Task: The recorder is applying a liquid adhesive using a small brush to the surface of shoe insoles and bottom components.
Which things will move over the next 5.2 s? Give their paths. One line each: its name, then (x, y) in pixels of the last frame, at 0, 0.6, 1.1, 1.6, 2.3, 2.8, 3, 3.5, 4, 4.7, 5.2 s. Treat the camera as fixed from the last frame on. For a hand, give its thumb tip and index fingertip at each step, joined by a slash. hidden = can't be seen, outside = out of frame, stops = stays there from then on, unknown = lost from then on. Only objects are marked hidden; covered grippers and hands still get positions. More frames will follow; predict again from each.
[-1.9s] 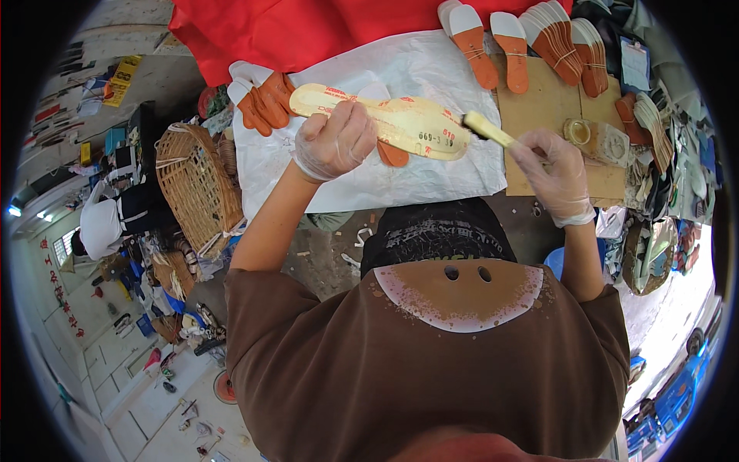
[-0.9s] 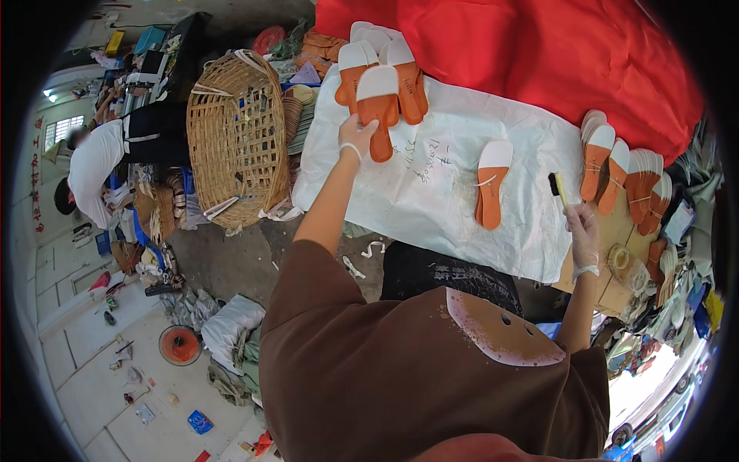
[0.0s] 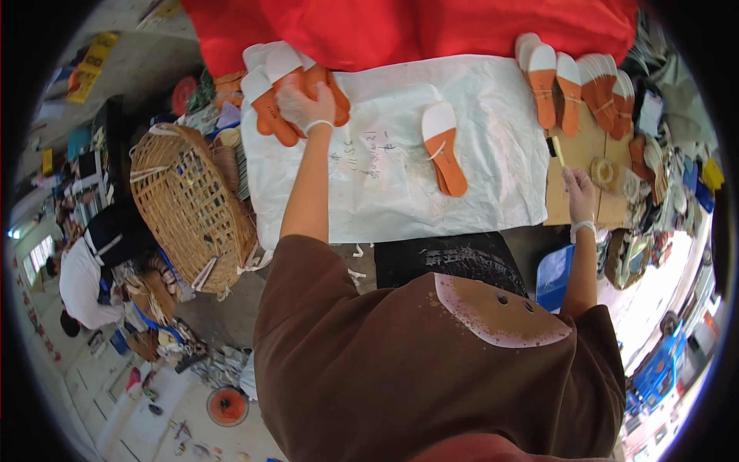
small glue brush with black bristles: (560, 155) (589, 172) (590, 175) (596, 180) (592, 172) (593, 172) (593, 173) (584, 162) (584, 181) (616, 197) (633, 196)
orange and white insole with cream underside: (290, 83) (282, 99) stops
orange and white insole with cream underside: (442, 149) (430, 149) (518, 172) (571, 195) (577, 210) (576, 215) (575, 215) (554, 217) (570, 217) (639, 230) (650, 255)
left hand: (328, 86)/(308, 85) (424, 121)/(404, 102) (462, 140)/(450, 125) (519, 156)/(510, 139) (529, 175)/(520, 161) (530, 184)/(522, 167) (528, 185)/(520, 167) (511, 191)/(504, 179) (518, 185)/(517, 171) (597, 156)/(589, 137) (630, 155)/(623, 149)
right hand: (565, 170)/(563, 179) (595, 202)/(591, 206) (589, 180)/(590, 185) (598, 185)/(588, 184) (591, 179)/(591, 182) (594, 177)/(585, 181) (591, 175)/(585, 180) (577, 166)/(573, 164) (590, 184)/(582, 185) (623, 206)/(611, 202) (636, 207)/(643, 203)

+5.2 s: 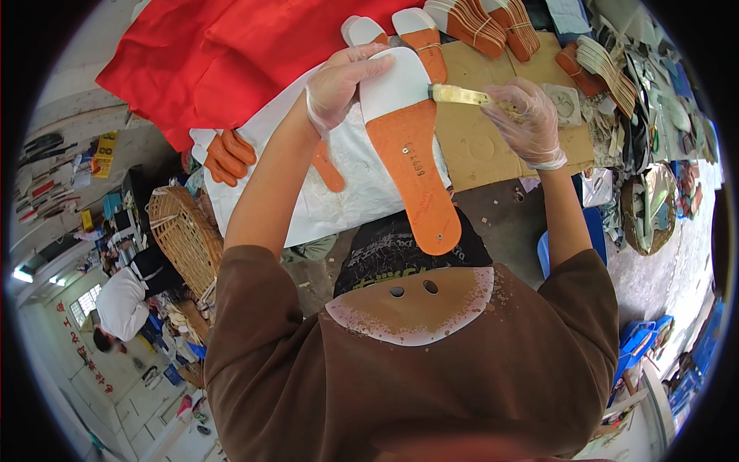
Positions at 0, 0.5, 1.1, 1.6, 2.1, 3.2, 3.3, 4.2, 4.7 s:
small glue brush with black bristles: (466, 97) (482, 159) (470, 110) (493, 106) (464, 94) (495, 97) (490, 97) (465, 73) (493, 108)
orange and white insole with cream underside: (406, 150) (384, 122) (430, 85) (408, 74) (426, 125) (406, 88) (414, 95) (393, 108) (409, 131)
left hand: (384, 57)/(397, 58) (323, 44)/(343, 41) (396, 131)/(368, 108) (390, 95)/(395, 74) (388, 51)/(403, 51) (355, 101)/(351, 84) (380, 120)/(370, 104) (389, 121)/(392, 104) (396, 120)/(394, 111)
right hand: (489, 107)/(494, 96) (498, 163)/(498, 154) (477, 130)/(483, 128) (507, 119)/(497, 122) (477, 111)/(476, 115) (499, 120)/(501, 123) (490, 121)/(491, 124) (476, 97)/(477, 101) (486, 134)/(492, 128)

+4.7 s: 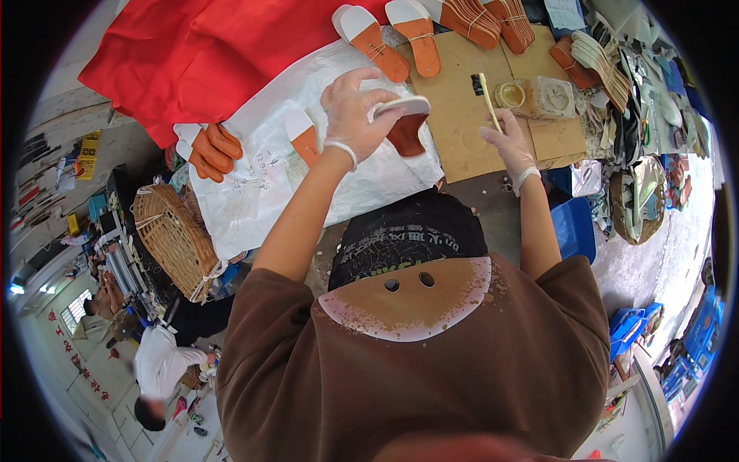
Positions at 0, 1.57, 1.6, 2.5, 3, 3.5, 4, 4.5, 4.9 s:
small glue brush with black bristles: (488, 100) (438, 86) (430, 102) (412, 84) (352, 142) (327, 144) (381, 92) (355, 105) (359, 107)
orange and white insole with cream underside: (405, 122) (378, 148) (374, 148) (332, 131) (288, 147) (274, 200) (229, 176) (202, 171) (205, 157)
left hand: (392, 111)/(390, 102) (381, 138)/(384, 132) (379, 137)/(383, 131) (327, 150)/(328, 146) (289, 151)/(290, 147) (270, 187)/(266, 184) (239, 178)/(232, 175) (204, 166)/(204, 163) (209, 156)/(205, 159)
right hand: (482, 126)/(487, 120) (455, 103)/(462, 97) (450, 111)/(457, 103) (427, 101)/(434, 104) (371, 154)/(384, 152) (354, 150)/(360, 145) (394, 115)/(396, 118) (368, 116)/(372, 123) (367, 116)/(373, 123)

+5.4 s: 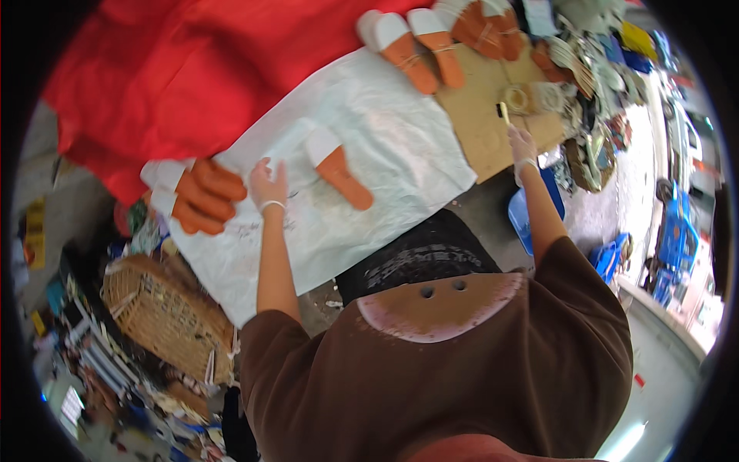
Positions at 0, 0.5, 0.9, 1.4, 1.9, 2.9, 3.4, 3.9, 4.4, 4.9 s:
small glue brush with black bristles: (507, 118) (509, 107) (493, 125) (512, 119) (523, 121) (520, 134) (533, 119) (506, 101) (508, 144) (512, 96)
orange and white insole with cream underside: (336, 169) (332, 174) (343, 173) (490, 134) (532, 161) (554, 121) (534, 111) (523, 159) (490, 134) (527, 109)
left hand: (275, 164)/(258, 162) (326, 151)/(287, 155) (311, 163)/(282, 161) (448, 100)/(440, 89) (494, 89)/(487, 81) (520, 162)/(514, 150) (487, 106)/(494, 95) (475, 83)/(474, 81) (415, 63)/(424, 61) (453, 122)/(456, 111)
right hand: (508, 125)/(507, 134) (510, 114)/(513, 121) (510, 129)/(505, 135) (528, 127)/(518, 137) (535, 128)/(540, 121) (526, 148)/(530, 147) (544, 120)/(532, 130) (515, 117)/(513, 116) (524, 144)/(523, 139) (512, 106)/(511, 109)

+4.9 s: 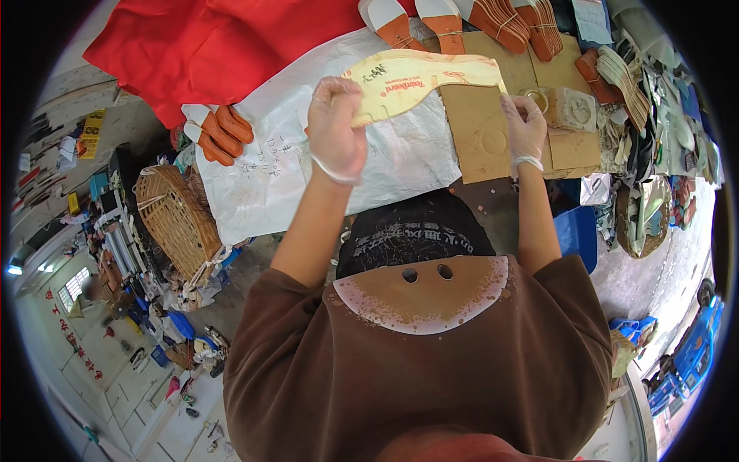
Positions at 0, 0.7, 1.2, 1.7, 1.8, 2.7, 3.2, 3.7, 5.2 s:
small glue brush with black bristles: (503, 88) (488, 86) (491, 87) (470, 102) (475, 105) (438, 125) (421, 75) (468, 23) (422, 120)
orange and white insole with cream underside: (416, 79) (391, 96) (394, 100) (378, 107) (376, 108) (388, 81) (391, 95) (428, 105) (367, 136)
left hand: (349, 97)/(351, 86) (305, 111)/(299, 105) (307, 115)/(301, 108) (283, 103)/(283, 95) (281, 104)/(281, 97) (353, 107)/(348, 105) (396, 121)/(397, 103) (415, 127)/(399, 112) (362, 140)/(366, 143)
right hand: (500, 99)/(503, 103) (503, 97)/(510, 99) (508, 98)/(514, 99) (493, 109)/(502, 104) (497, 113)/(505, 109) (446, 140)/(451, 137) (403, 126)/(421, 92) (447, 65)/(462, 50) (440, 130)/(448, 120)

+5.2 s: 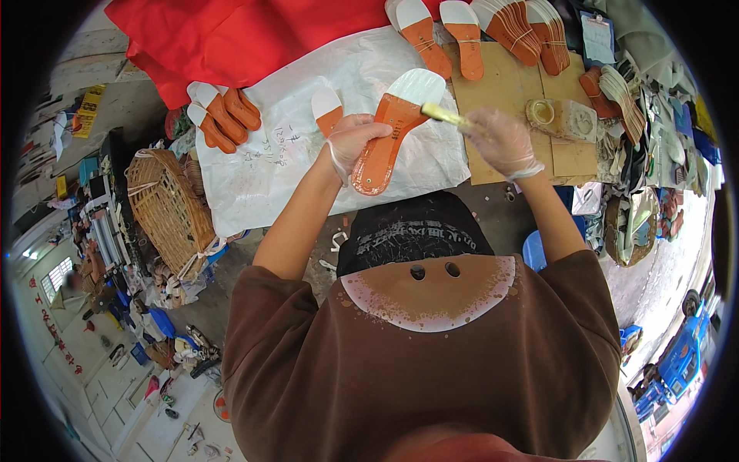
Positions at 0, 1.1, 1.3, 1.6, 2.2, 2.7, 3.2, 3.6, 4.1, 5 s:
small glue brush with black bristles: (449, 117) (460, 86) (457, 86) (470, 76) (407, 125) (454, 126) (443, 145) (460, 125) (431, 73) (380, 84)
orange and white insole with cream underside: (394, 126) (387, 135) (386, 134) (374, 107) (335, 124) (356, 143) (375, 191) (343, 155) (241, 157) (241, 102)
left hand: (390, 129)/(391, 133) (382, 141)/(381, 140) (382, 139)/(380, 140) (352, 134)/(347, 134) (319, 140)/(319, 140) (304, 155)/(309, 147) (318, 180)/(321, 166) (296, 156)/(298, 145) (243, 163)/(245, 163) (244, 107)/(233, 117)
right hand: (466, 127)/(473, 119) (473, 104)/(481, 99) (469, 106)/(479, 102) (484, 95)/(489, 100) (426, 140)/(439, 139) (474, 137)/(472, 133) (470, 149)/(468, 141) (486, 134)/(490, 129) (445, 82)/(443, 91) (388, 97)/(390, 106)

